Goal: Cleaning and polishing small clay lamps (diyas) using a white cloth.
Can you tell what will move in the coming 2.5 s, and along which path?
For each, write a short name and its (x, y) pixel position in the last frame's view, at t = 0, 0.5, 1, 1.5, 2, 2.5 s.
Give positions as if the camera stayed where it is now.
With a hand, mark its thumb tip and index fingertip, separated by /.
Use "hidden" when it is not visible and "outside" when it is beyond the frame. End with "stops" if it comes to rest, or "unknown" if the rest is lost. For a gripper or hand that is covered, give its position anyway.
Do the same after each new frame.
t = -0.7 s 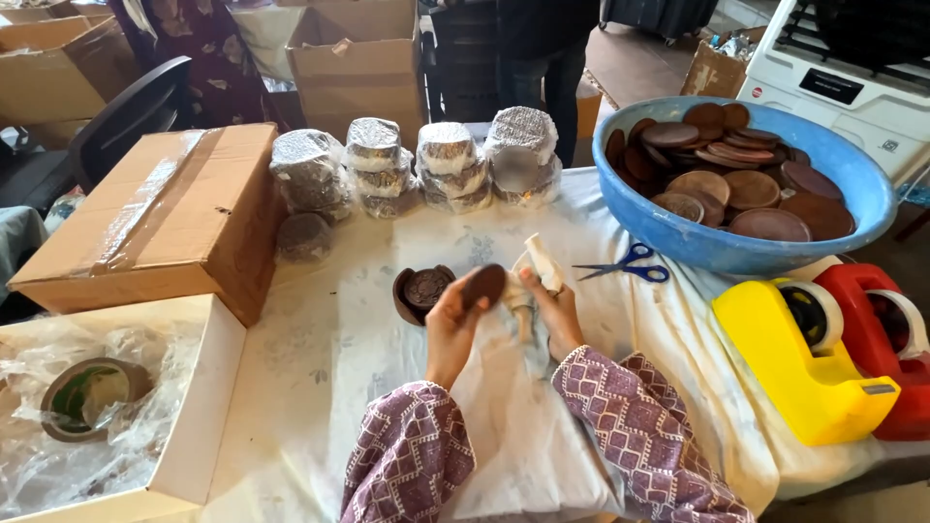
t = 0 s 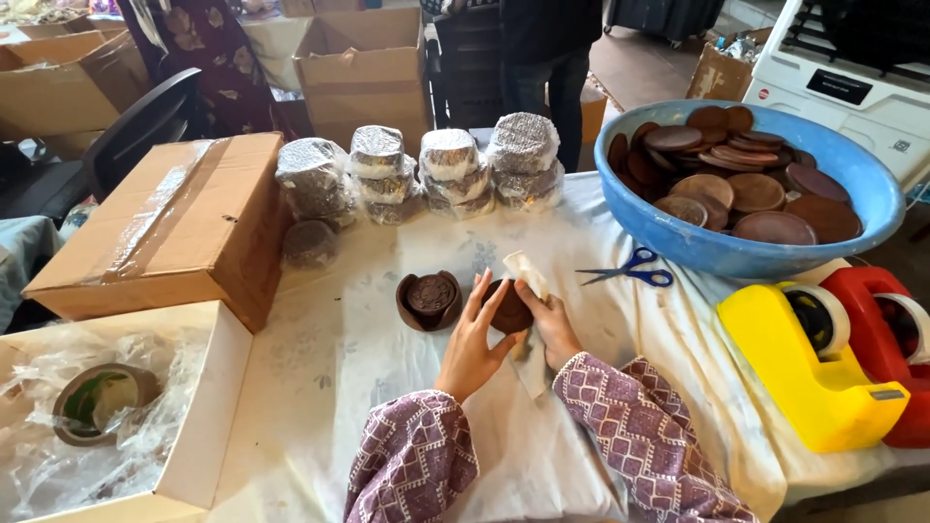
round brown disc: (507, 307) (429, 278) (433, 289) (498, 301) (508, 294) (504, 285)
brown notched round holder: (429, 299) (435, 299) (435, 300) (497, 307) (506, 304) (505, 294)
white cloth: (530, 305) (528, 308) (560, 275) (598, 295) stops
left hand: (521, 337)/(507, 280) (453, 290)/(405, 258) (432, 290)/(403, 271) (469, 300)/(464, 283) (492, 313)/(472, 294) (489, 313)/(468, 278)
right hand: (523, 283)/(512, 285) (535, 273)/(525, 282) (568, 261)/(582, 253) (489, 330)/(491, 287) (514, 302)/(529, 289) (509, 309)/(522, 265)

